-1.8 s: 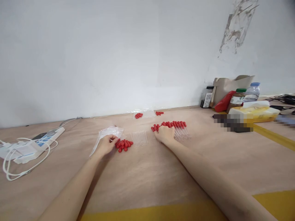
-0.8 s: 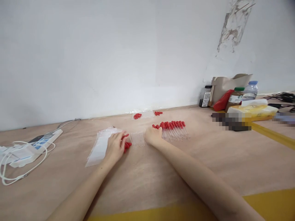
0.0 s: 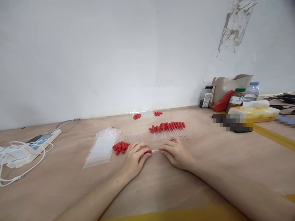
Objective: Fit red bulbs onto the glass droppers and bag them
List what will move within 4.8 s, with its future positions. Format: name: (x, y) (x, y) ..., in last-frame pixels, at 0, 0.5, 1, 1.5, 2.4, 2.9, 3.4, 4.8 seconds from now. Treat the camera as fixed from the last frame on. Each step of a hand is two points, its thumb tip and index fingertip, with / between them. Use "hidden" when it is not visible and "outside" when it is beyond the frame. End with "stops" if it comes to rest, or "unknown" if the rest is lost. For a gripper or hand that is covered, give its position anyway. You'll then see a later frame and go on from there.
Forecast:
red rubber bulb: (148, 152) (150, 156) (148, 158) (160, 132) hidden hidden hidden hidden
glass dropper tube: (156, 150) (156, 155) (155, 156) (164, 139) hidden hidden hidden hidden
red rubber bulb: hidden hidden hidden hidden hidden (109, 143) (115, 140) (146, 152)
left hand: (149, 154)/(151, 151) (150, 156)/(152, 157) (151, 157)/(152, 157) (146, 154)/(147, 149) (142, 150)/(144, 147) (116, 145)/(114, 147) (114, 140)/(112, 141) (148, 153)/(149, 154)
right hand: (164, 150)/(159, 151) (162, 152)/(157, 153) (159, 154)/(158, 157) (166, 142)/(167, 146) (150, 137)/(150, 138) (144, 138)/(144, 136) unknown

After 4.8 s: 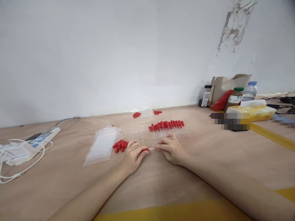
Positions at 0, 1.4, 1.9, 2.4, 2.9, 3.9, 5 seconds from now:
red rubber bulb: (146, 150) (160, 128) (155, 127) hidden hidden hidden hidden
glass dropper tube: (153, 149) (163, 135) hidden hidden hidden hidden hidden
red rubber bulb: hidden hidden hidden (111, 142) (111, 143) (147, 149) (147, 154)
left hand: (148, 151)/(149, 151) (127, 140)/(128, 140) (116, 139)/(115, 142) (118, 140)/(117, 145) (118, 140)/(115, 145) (148, 149)/(149, 150) (150, 155)/(149, 157)
right hand: (161, 147)/(154, 147) (163, 135)/(164, 140) (155, 130)/(159, 134) (143, 136)/(144, 134) (144, 134)/(144, 132) (163, 148)/(158, 148) (159, 152)/(154, 153)

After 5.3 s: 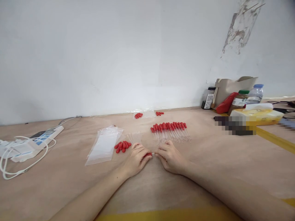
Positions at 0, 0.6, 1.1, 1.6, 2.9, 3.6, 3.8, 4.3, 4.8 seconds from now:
red rubber bulb: (149, 155) (167, 125) (167, 126) hidden hidden hidden hidden hidden hidden
glass dropper tube: (155, 154) (171, 130) hidden hidden hidden hidden hidden hidden hidden
red rubber bulb: hidden hidden hidden (114, 144) (149, 154) (149, 152) (149, 152) (149, 157) (149, 158)
glass dropper tube: hidden hidden hidden hidden (161, 143) (157, 152) (157, 153) (157, 155) (156, 157)
left hand: (151, 156)/(151, 157) (123, 139)/(122, 140) (120, 141)/(117, 144) (122, 143)/(119, 144) (149, 155)/(153, 152) (150, 153)/(150, 153) (150, 153)/(150, 154) (152, 157)/(152, 158) (153, 158)/(152, 159)
right hand: (158, 154)/(156, 156) (172, 130)/(172, 135) (169, 130)/(170, 132) (145, 137)/(145, 136) (165, 144)/(163, 144) (164, 153)/(162, 153) (164, 154)/(162, 155) (162, 154)/(160, 156) (160, 156)/(160, 159)

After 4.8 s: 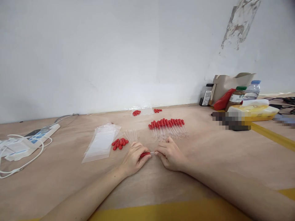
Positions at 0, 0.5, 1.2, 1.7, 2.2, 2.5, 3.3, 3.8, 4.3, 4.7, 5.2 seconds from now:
red rubber bulb: (146, 154) (148, 151) (148, 128) (148, 127) (145, 128) stops
glass dropper tube: (153, 153) (153, 151) hidden hidden hidden hidden hidden (149, 135) stops
red rubber bulb: hidden hidden hidden hidden (120, 139) (119, 137) (134, 138) (145, 148) (146, 152) (146, 153) (147, 155)
glass dropper tube: hidden hidden hidden hidden hidden hidden (150, 131) (154, 146) (153, 151) (153, 152) (153, 154)
left hand: (150, 155)/(149, 156) (144, 149)/(150, 146) (119, 144)/(115, 140) (126, 147)/(127, 138) (128, 139)/(128, 137) (126, 138)/(124, 137) (136, 140)/(138, 139) (147, 150)/(147, 150) (148, 153)/(149, 154) (149, 155)/(149, 156) (150, 156)/(150, 156)
right hand: (157, 152)/(157, 155) (157, 151)/(157, 154) (149, 132)/(151, 133) (149, 132)/(152, 135) (145, 134)/(146, 134) (144, 132)/(146, 133) (154, 132)/(152, 132) (162, 146)/(157, 147) (160, 149)/(155, 150) (161, 150)/(157, 153) (157, 152)/(156, 156)

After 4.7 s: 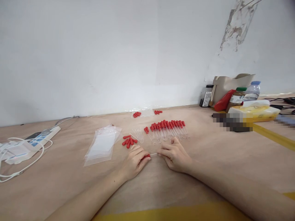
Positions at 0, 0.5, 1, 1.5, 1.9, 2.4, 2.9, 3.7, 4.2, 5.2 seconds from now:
red rubber bulb: (147, 156) (148, 158) (150, 139) (151, 128) (149, 129) hidden hidden hidden hidden hidden
glass dropper tube: (154, 155) (154, 156) (157, 146) hidden hidden hidden hidden hidden hidden hidden
red rubber bulb: hidden hidden hidden hidden hidden (123, 137) (127, 135) (146, 148) (146, 149) (147, 154)
glass dropper tube: hidden hidden hidden hidden hidden hidden hidden (155, 146) (154, 148) (153, 153)
left hand: (150, 157)/(150, 158) (151, 158)/(151, 158) (138, 145)/(141, 138) (129, 140)/(131, 141) (124, 137)/(126, 135) (125, 136)/(128, 135) (126, 136)/(127, 136) (148, 150)/(149, 150) (148, 150)/(149, 149) (150, 155)/(150, 155)
right hand: (162, 153)/(158, 155) (158, 154)/(157, 159) (161, 147)/(163, 152) (152, 131)/(154, 135) (150, 132)/(152, 134) (135, 136)/(136, 136) (137, 133)/(138, 134) (162, 148)/(158, 148) (161, 149)/(157, 149) (157, 152)/(155, 155)

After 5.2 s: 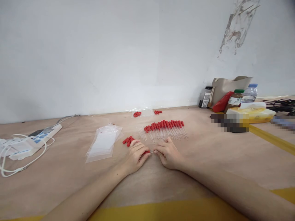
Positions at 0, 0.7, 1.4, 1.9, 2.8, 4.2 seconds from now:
red rubber bulb: (147, 152) (155, 125) (150, 126) hidden hidden hidden
glass dropper tube: (153, 151) (158, 130) hidden hidden hidden hidden
red rubber bulb: hidden hidden hidden (129, 139) (145, 144) (149, 151)
glass dropper tube: hidden hidden hidden hidden (160, 137) (155, 151)
left hand: (150, 153)/(150, 153) (132, 141)/(130, 136) (133, 140)/(133, 136) (136, 140)/(133, 138) (143, 146)/(146, 140) (150, 151)/(153, 152)
right hand: (157, 150)/(155, 153) (159, 131)/(161, 136) (150, 130)/(152, 132) (144, 133)/(146, 131) (167, 138)/(162, 137) (162, 150)/(160, 152)

